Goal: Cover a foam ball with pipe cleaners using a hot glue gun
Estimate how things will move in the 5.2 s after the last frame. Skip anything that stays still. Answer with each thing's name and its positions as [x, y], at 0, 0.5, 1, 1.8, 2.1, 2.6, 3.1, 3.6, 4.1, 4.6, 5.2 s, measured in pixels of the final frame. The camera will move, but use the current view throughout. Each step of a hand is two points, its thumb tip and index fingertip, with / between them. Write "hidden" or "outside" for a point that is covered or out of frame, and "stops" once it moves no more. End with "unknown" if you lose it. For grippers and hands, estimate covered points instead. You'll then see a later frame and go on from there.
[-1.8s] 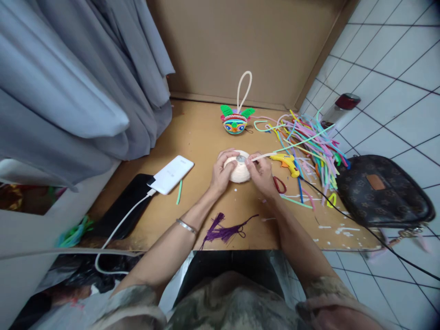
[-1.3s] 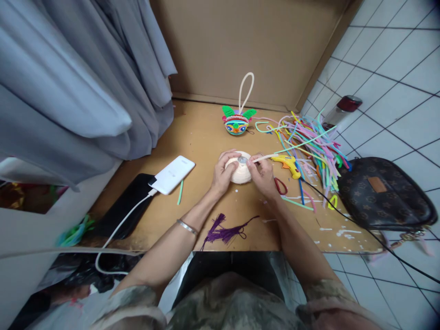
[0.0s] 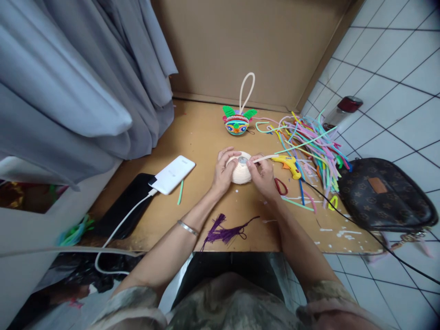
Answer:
foam ball wrapped in cream pipe cleaner: [241, 169] [243, 167] [244, 166] [244, 166] [244, 166] [245, 165] [239, 161] stops
yellow hot glue gun: [288, 164] [288, 164] [288, 164] [288, 164] [288, 164] [288, 164] [291, 166] [286, 161] [275, 135] [269, 145] [268, 145]
left hand: [236, 159]/[239, 157] [239, 161]/[241, 159] [253, 176]/[245, 157] [252, 177]/[245, 154] [252, 175]/[244, 154] [252, 175]/[244, 157] [245, 171]/[232, 150] [241, 175]/[234, 151] [240, 172]/[232, 150] [236, 167]/[233, 149] [236, 170]/[235, 151]
right hand: [247, 161]/[248, 165] [249, 160]/[250, 163] [251, 159]/[252, 162] [248, 160]/[250, 167] [248, 160]/[250, 167] [249, 160]/[250, 167] [270, 156]/[275, 150] [284, 168]/[292, 167] [266, 145]/[277, 138] [264, 153]/[269, 148] [265, 154]/[268, 148]

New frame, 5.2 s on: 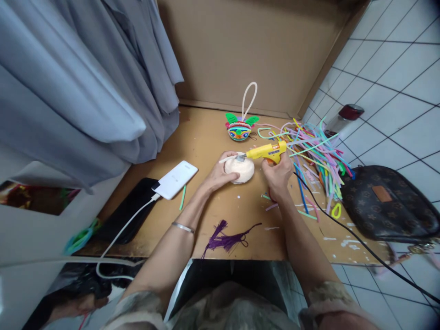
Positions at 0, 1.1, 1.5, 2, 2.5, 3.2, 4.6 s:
right hand: [267, 160]/[270, 154] [267, 162]/[268, 158] [267, 161]/[268, 158] [267, 160]/[269, 158] [268, 161]/[270, 158] [267, 161]/[269, 157] [270, 161]/[279, 158]

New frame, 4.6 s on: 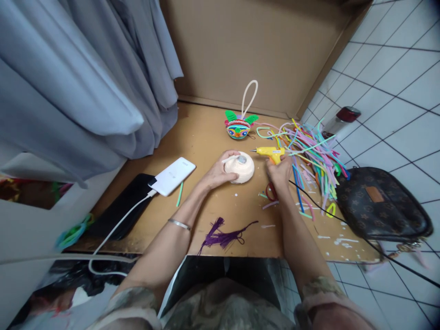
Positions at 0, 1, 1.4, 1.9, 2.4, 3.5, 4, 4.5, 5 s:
yellow hot glue gun: [272, 154] [278, 166] stops
right hand: [268, 160]/[277, 157] [249, 154]/[247, 155] [251, 157]/[254, 160] [248, 160]/[252, 162] [247, 162]/[251, 164] [244, 165]/[247, 167] stops

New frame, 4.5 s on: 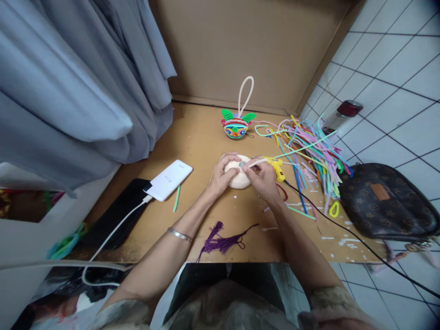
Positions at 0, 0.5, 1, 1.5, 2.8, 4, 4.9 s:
right hand: [242, 167]/[243, 169] [241, 167]/[243, 170] [240, 167]/[241, 171] [240, 166]/[242, 170] [249, 161]/[249, 169] [252, 158]/[250, 166] [251, 158]/[250, 165]

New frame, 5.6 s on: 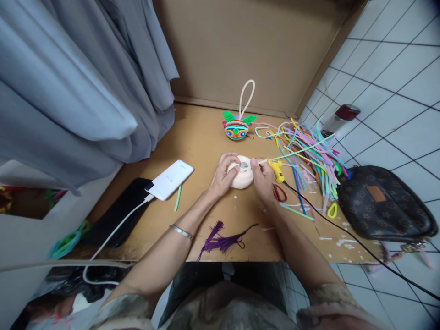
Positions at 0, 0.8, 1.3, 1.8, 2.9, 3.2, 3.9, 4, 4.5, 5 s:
yellow hot glue gun: [276, 169] [276, 169] [276, 169] [271, 164] [274, 147] [264, 151] stops
left hand: [239, 165]/[240, 165] [242, 168]/[240, 165] [250, 180]/[240, 160] [241, 174]/[231, 154] [237, 179]/[234, 156] [235, 177]/[236, 157] [234, 180]/[239, 158] stops
right hand: [252, 158]/[250, 166] [254, 158]/[252, 164] [247, 163]/[246, 168] [258, 161]/[259, 161] [266, 156]/[275, 152] [261, 160]/[267, 154] [262, 162]/[264, 157] stops

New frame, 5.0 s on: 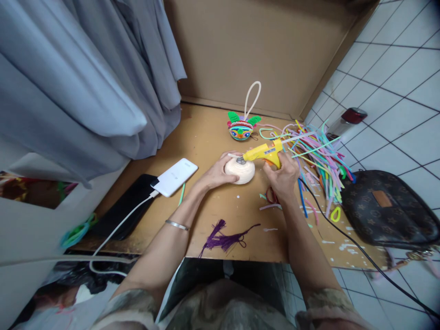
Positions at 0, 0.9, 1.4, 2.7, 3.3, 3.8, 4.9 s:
yellow hot glue gun: [265, 152] [266, 153] [266, 152] [266, 156] [275, 165] [284, 172] [284, 172]
right hand: [267, 163]/[269, 160] [266, 163]/[269, 162] [267, 163]/[269, 162] [266, 164]/[267, 160] [274, 168]/[280, 170] [238, 165]/[235, 161] [251, 164]/[251, 168]

